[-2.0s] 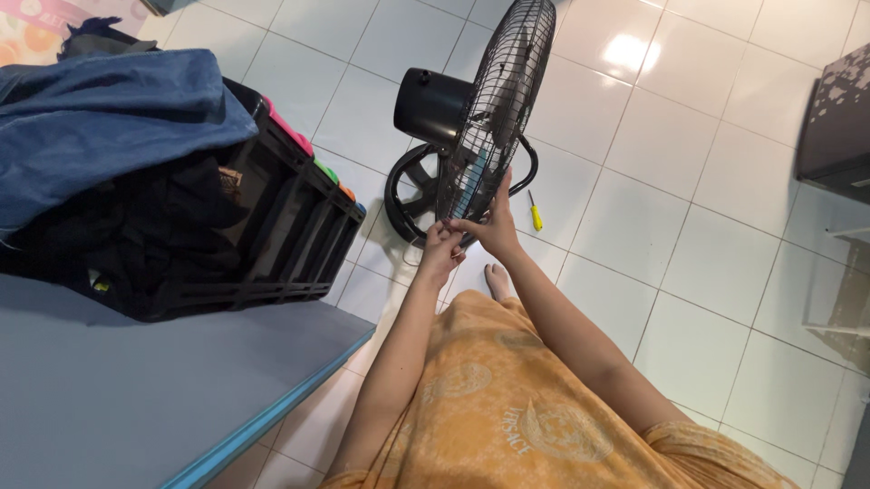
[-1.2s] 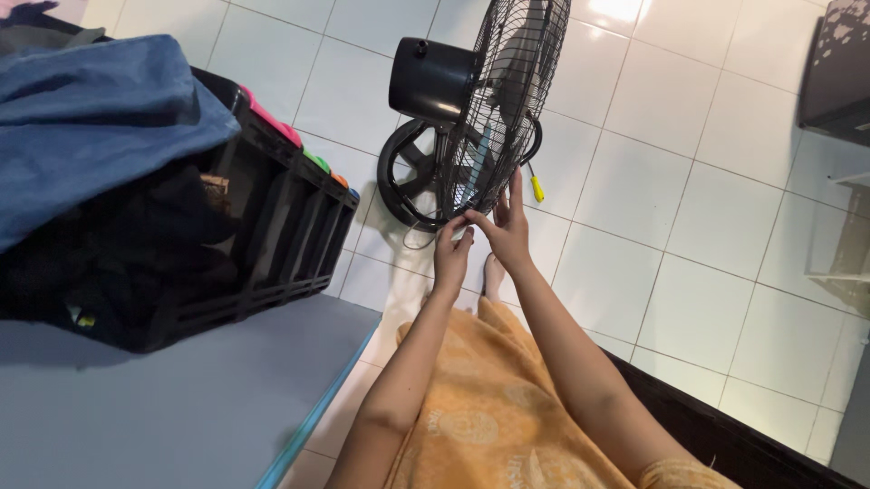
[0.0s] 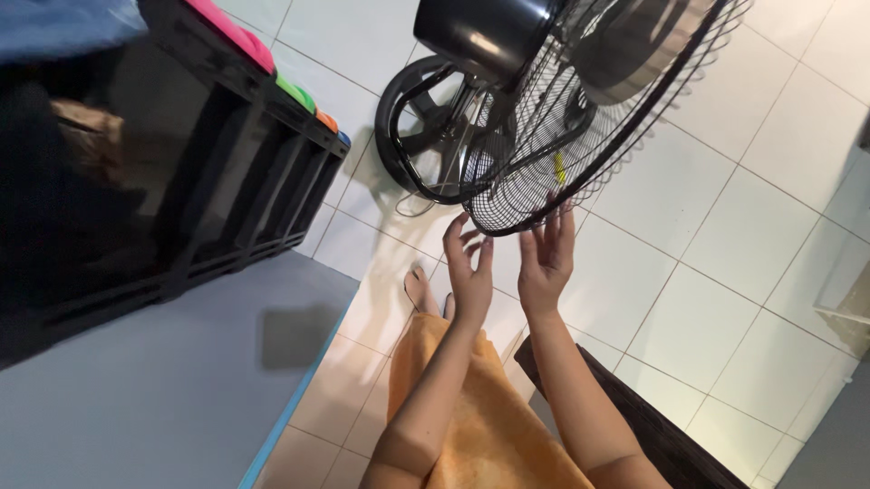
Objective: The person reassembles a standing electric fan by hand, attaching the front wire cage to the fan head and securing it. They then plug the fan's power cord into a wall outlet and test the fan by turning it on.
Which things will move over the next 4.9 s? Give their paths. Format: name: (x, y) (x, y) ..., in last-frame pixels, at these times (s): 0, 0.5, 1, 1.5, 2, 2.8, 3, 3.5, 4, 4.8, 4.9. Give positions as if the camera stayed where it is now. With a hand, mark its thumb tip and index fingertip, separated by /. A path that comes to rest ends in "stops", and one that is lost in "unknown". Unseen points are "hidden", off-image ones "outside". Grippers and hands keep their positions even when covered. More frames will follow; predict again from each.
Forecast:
black standing fan with wire cage: (551, 75) (553, 93) (538, 109) (538, 105) (534, 90) (534, 93) (537, 90) (531, 73) (513, 73) (478, 130) (478, 123)
left hand: (492, 242)/(464, 215) (478, 233)/(466, 218) (467, 233)/(457, 219) (464, 232)/(458, 224) (465, 229)/(454, 217) (474, 230)/(460, 228) (470, 229)/(461, 224) (452, 208)/(444, 185) (449, 184)/(452, 158) (469, 202)/(462, 172) (470, 197)/(465, 169)
right hand: (525, 234)/(566, 201) (513, 231)/(514, 214) (481, 221)/(461, 214) (474, 220)/(460, 214) (523, 195)/(453, 197) (520, 195)/(475, 212) (493, 202)/(469, 209) (460, 213)/(478, 197) (457, 189)/(519, 178) (456, 209)/(517, 173) (457, 204)/(520, 168)

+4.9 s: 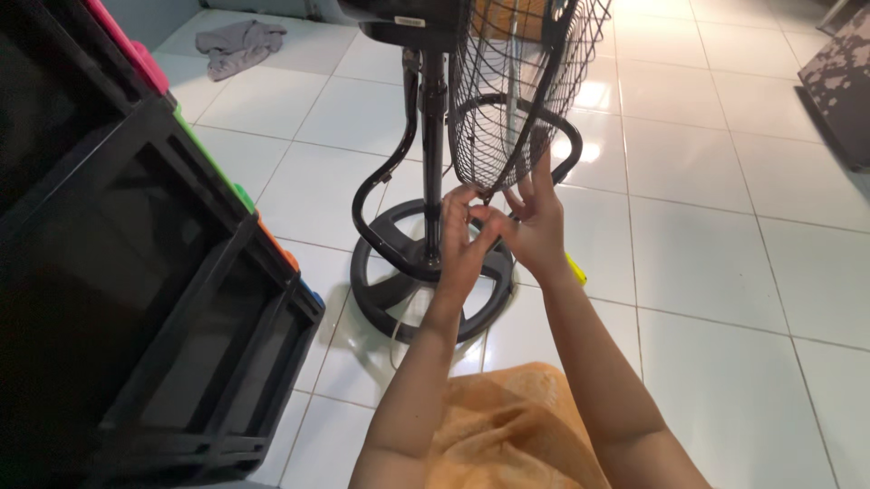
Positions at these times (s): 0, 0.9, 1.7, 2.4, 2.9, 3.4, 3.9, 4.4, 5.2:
black standing fan with wire cage: (473, 98) (469, 84) (483, 69) (481, 52) outside outside outside outside outside
left hand: (498, 222)/(479, 190) (488, 216)/(481, 204) (483, 215)/(482, 212) (489, 199)/(439, 176) (539, 88)/(518, 58) (527, 7)/(530, 8) (539, 27)/(521, 39) (559, 27)/(503, 25) (534, 54)/(495, 41)
right hand: (484, 215)/(544, 145) (477, 204)/(534, 146) (475, 202)/(538, 137) (518, 194)/(598, 93) (538, 49)/outside outside outside outside outside

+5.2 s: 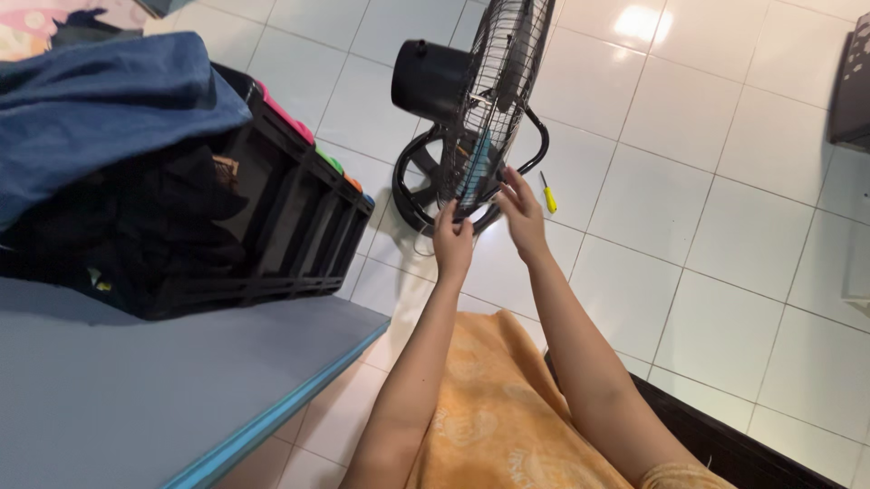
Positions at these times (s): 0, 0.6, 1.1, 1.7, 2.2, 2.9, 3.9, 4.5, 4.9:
gray power cord with plug: (421, 251) (421, 251) (460, 266) (457, 271) (456, 268) (525, 232) (697, 211) (694, 180) (686, 111)
left hand: (468, 219)/(456, 201) (459, 263)/(451, 247) (456, 255)/(452, 244) (448, 259)/(446, 250) (445, 268)/(445, 258) (472, 214)/(485, 218) (583, 143)/(584, 143) outside outside
right hand: (499, 197)/(510, 167) (472, 238)/(473, 225) (464, 224)/(464, 212) (463, 219)/(461, 210) (489, 230)/(491, 227) (556, 234)/(556, 226) outside outside outside

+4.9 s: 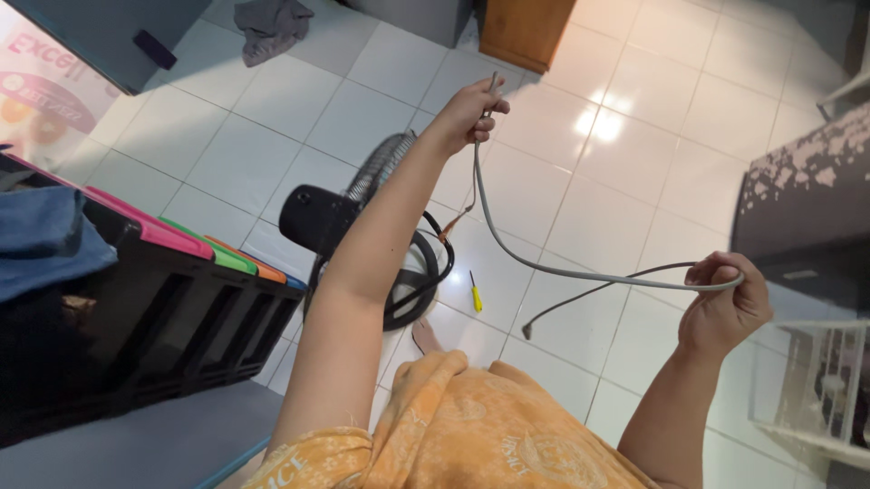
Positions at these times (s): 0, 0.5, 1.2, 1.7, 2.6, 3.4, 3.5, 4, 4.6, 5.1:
gray power cord with plug: (551, 269) (484, 188) (417, 144) (337, 147) (277, 287) (321, 445) (341, 467) outside outside outside
left hand: (497, 94)/(501, 78) (396, 12)/outside (218, 117)/(192, 93) (184, 264)/(157, 257) (287, 432)/(287, 427) outside/(257, 480) outside outside outside outside
right hand: (733, 267)/(714, 260) (657, 158)/(647, 160) (529, 11)/(522, 13) outside (178, 181)/(145, 185) outside outside outside outside outside

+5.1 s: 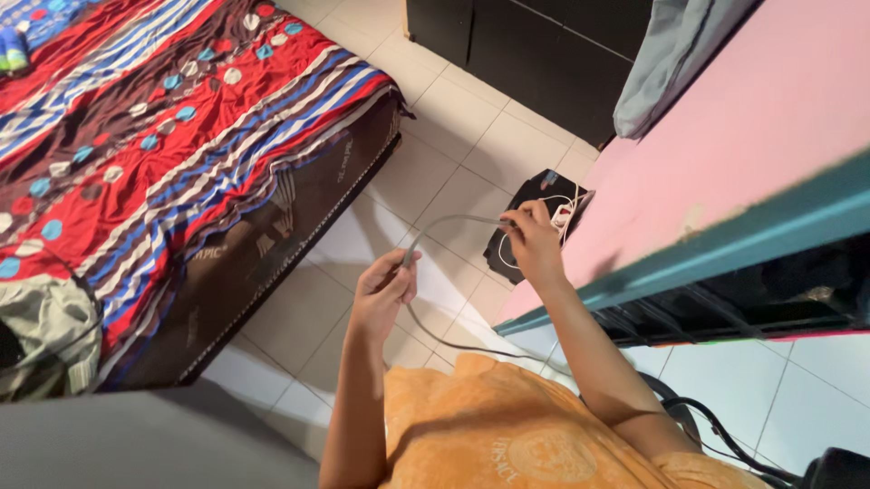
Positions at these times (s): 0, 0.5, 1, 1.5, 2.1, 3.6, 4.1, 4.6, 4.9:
gray power cord with plug: (413, 247) (446, 215) (497, 213) (538, 211) (659, 236) (680, 305) (689, 322) (667, 308) (659, 278)
left hand: (406, 270)/(416, 256) (415, 234)/(425, 230) (446, 235)/(457, 239) (461, 231)/(471, 237) (534, 264)/(543, 270) (533, 260)/(542, 270) (522, 262)/(529, 273) (539, 270)/(549, 280) (536, 269)/(555, 276)
right hand: (502, 225)/(504, 216) (550, 198)/(553, 186) (574, 184)/(575, 174) (629, 184)/(629, 184) (869, 170)/(849, 152) unknown

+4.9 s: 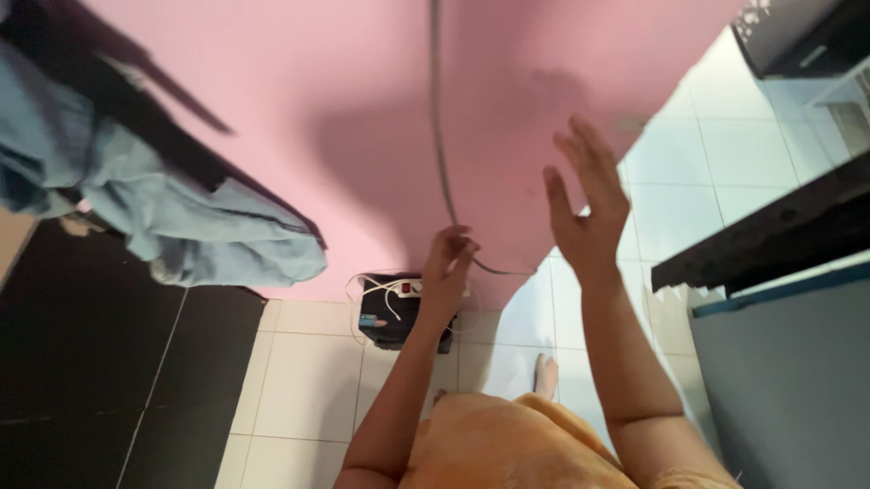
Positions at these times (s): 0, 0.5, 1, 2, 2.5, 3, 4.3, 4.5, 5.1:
black standing fan with wire cage: (546, 87) (546, 87) (546, 87) (546, 87) (546, 87) (546, 87) (546, 87) (546, 87) (562, 95)
gray power cord with plug: (440, 156) (514, 285) stops
left hand: (471, 248)/(468, 232) (487, 315)/(455, 300) (644, 304)/(619, 283) (771, 221)/(756, 203) (753, 142)/(742, 129) (710, 96)/(701, 88) outside outside outside
right hand: (550, 166)/(558, 135) (603, 263)/(607, 244) (750, 271)/(752, 251) (855, 201)/(860, 180) (809, 114)/(809, 94) (789, 20)/(787, 2) outside outside outside

